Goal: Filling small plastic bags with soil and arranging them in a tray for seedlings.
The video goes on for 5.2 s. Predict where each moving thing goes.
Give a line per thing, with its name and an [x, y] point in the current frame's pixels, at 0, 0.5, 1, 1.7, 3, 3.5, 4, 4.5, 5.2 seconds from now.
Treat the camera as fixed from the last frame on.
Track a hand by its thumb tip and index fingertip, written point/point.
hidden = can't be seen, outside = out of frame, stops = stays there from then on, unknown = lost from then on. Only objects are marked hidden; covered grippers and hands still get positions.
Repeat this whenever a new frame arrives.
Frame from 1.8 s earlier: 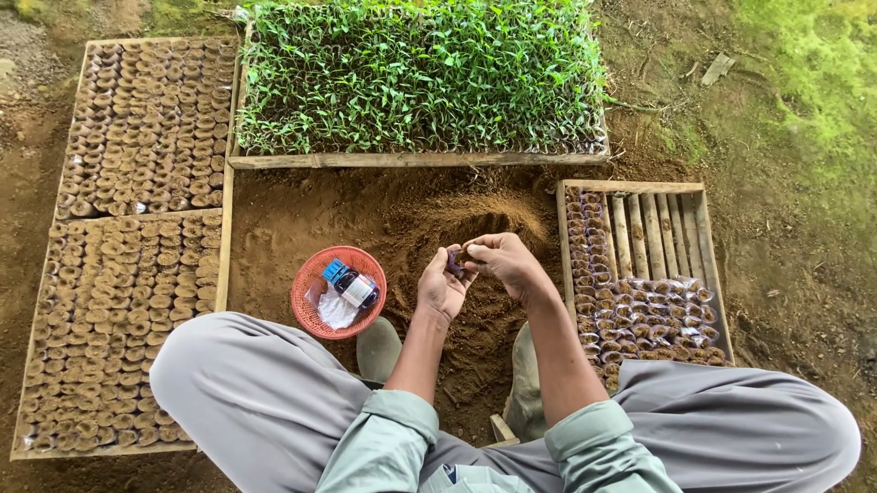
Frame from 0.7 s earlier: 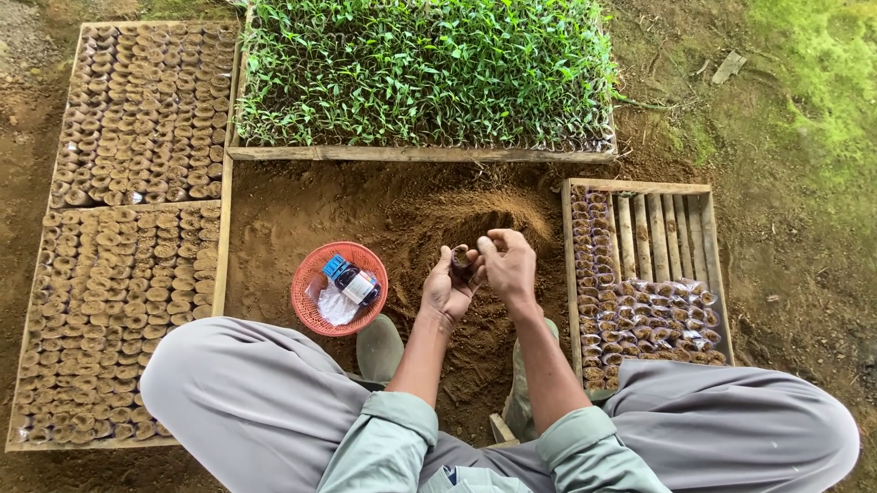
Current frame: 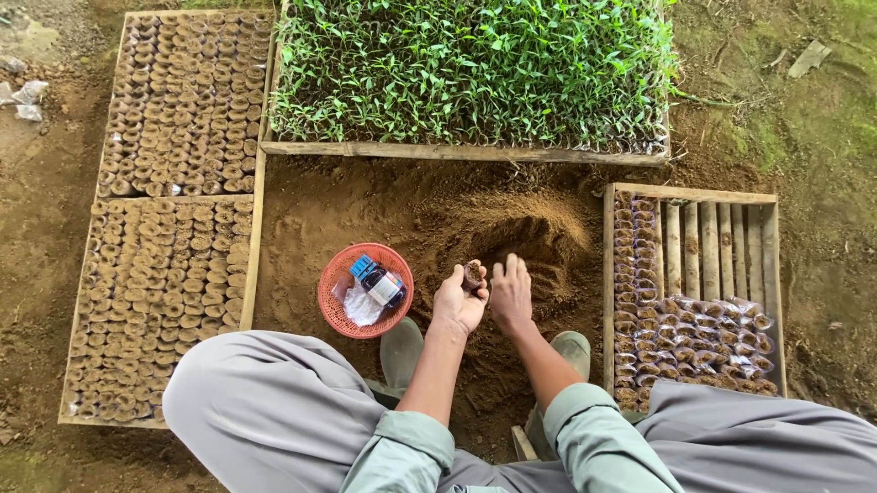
small clear plastic seedling bag: [473, 277] [471, 266] [480, 274] [482, 281] [485, 285] [492, 288] [489, 281] [486, 272] [487, 271]
left hand: [452, 263]/[474, 259] [454, 255]/[471, 250] [463, 261]/[478, 254] [465, 259]/[484, 257] [467, 263]/[490, 260] [475, 266]/[493, 266] [472, 265]/[483, 252] stops
right hand: [494, 278]/[498, 264] [503, 288]/[502, 282] [501, 280]/[492, 266] [494, 269]/[499, 262] [483, 268]/[485, 265] [488, 273]/[488, 275] [493, 263]/[494, 257] [490, 264]/[488, 259] [482, 270]/[483, 260]

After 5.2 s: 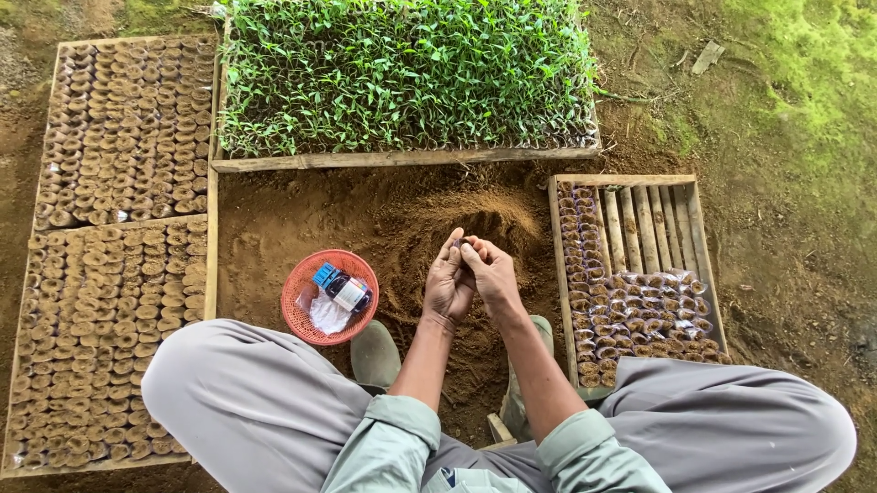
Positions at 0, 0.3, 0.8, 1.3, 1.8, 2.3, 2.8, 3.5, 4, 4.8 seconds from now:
small clear plastic seedling bag: [463, 249] [465, 246] [464, 252] [460, 252] [464, 249] [468, 246] [469, 252] [512, 258] [572, 220] [564, 191]
left hand: [445, 245]/[458, 234] [445, 248]/[458, 236] [444, 245]/[458, 233] [444, 242]/[458, 229] [443, 241]/[457, 228] [440, 239]/[454, 225] [439, 239]/[460, 234] [489, 242]/[502, 238] [529, 226]/[533, 225] [547, 203]/[549, 190]
right hand: [459, 245]/[459, 237] [473, 234]/[465, 233] [471, 239]/[466, 236] [468, 239]/[463, 233] [464, 238]/[462, 231] [489, 231]/[493, 229] [483, 255]/[482, 254] [524, 256]/[516, 253] [581, 226]/[570, 223] [569, 198]/[565, 198]

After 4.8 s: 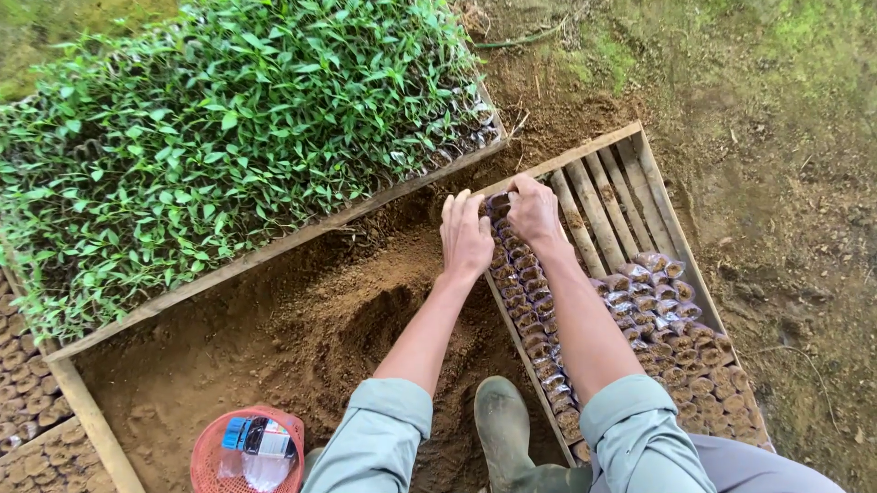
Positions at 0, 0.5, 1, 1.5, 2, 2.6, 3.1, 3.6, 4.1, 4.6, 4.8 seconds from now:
left hand: [485, 220]/[483, 198] [483, 210]/[478, 208] [480, 211]/[477, 208] [476, 212]/[473, 218] [474, 214]/[471, 219] [474, 218]/[470, 222] [428, 258]/[434, 261] [399, 365]/[400, 360] [394, 408]/[402, 418] [356, 412]/[370, 411] [347, 415]/[359, 417]
right hand: [513, 191]/[509, 192] [506, 198]/[501, 195] [498, 205]/[487, 197] [492, 211]/[486, 219] [486, 209]/[485, 211] [487, 216]/[489, 213] [513, 209]/[506, 208] [421, 340]/[417, 336] [412, 363]/[427, 375] [370, 389]/[368, 388] [355, 393]/[352, 392]

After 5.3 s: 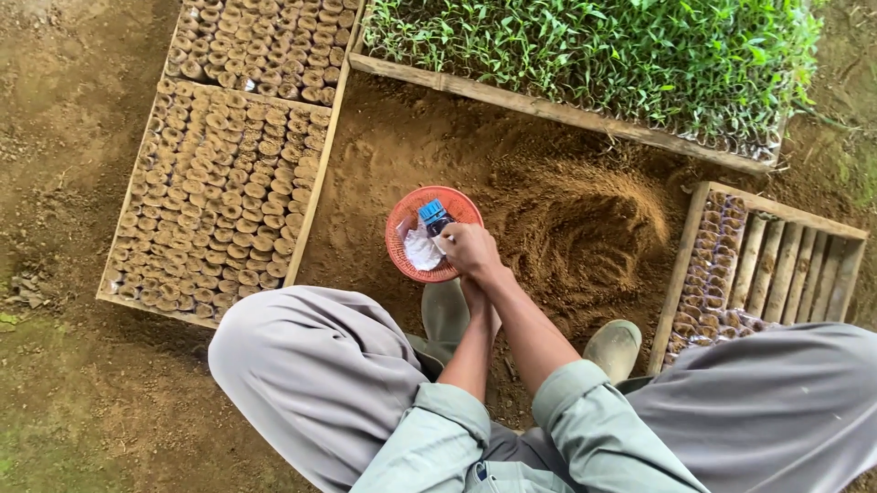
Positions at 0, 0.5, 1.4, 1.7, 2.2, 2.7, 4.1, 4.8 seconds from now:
small clear plastic seedling bag: hidden hidden [538, 240] [568, 256] [602, 264] [608, 275] [583, 285] [582, 275]
left hand: [483, 248]/[492, 258] [446, 227]/[459, 232] [492, 227]/[521, 246] [549, 247]/[547, 255] [588, 255]/[584, 263] [575, 257]/[578, 253] [573, 282]/[574, 287] [577, 283]/[576, 285]
right hand: [441, 242]/[441, 240] [407, 222]/[412, 227] [543, 245]/[541, 246] [581, 269]/[578, 271] [610, 278]/[609, 274] [618, 276]/[613, 281] [594, 289]/[587, 296] [586, 282]/[583, 279]

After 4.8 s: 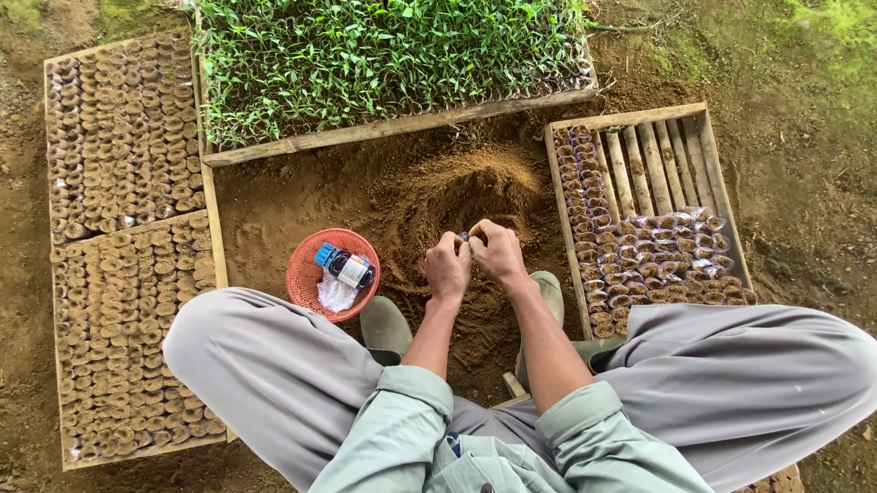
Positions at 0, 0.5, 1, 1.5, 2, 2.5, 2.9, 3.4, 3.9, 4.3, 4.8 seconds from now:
left hand: [465, 246]/[465, 249] [462, 247]/[461, 250] [447, 253]/[449, 256] [444, 244]/[444, 247] [447, 240]/[449, 244] [453, 240]/[454, 245] [454, 238]/[455, 243] [461, 240]/[462, 244] [451, 241]/[466, 240] [440, 232]/[447, 223] [441, 230]/[453, 216]
right hand: [469, 242]/[467, 240] [467, 245]/[468, 245] [467, 236]/[470, 232] [495, 243]/[498, 237] [473, 226]/[468, 224] [468, 240]/[462, 233] [471, 236]/[469, 232] [471, 241]/[471, 234] [468, 235]/[468, 226] [468, 240]/[469, 230] [495, 247]/[523, 241]

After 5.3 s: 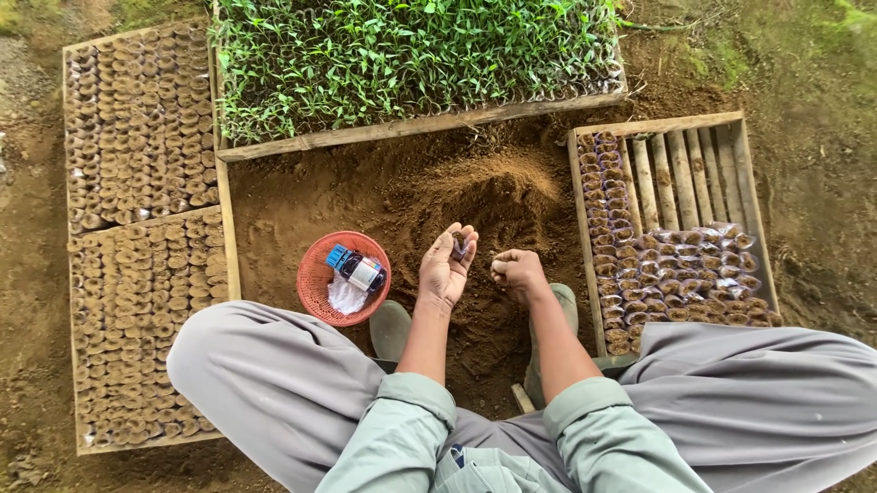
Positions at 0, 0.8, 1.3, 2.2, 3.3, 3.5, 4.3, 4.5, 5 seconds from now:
left hand: [444, 234]/[454, 225] [443, 237]/[453, 229] [446, 238]/[454, 228] [446, 235]/[453, 227] [457, 235]/[469, 234] [444, 234]/[460, 228] [430, 232]/[444, 226] stops
right hand: [493, 264]/[495, 260] [475, 246]/[467, 237] [475, 247]/[468, 234] [467, 258]/[463, 254] [465, 256]/[467, 252] [490, 229]/[489, 230] [477, 273]/[479, 270] [485, 241]/[482, 239] [466, 229]/[459, 228]

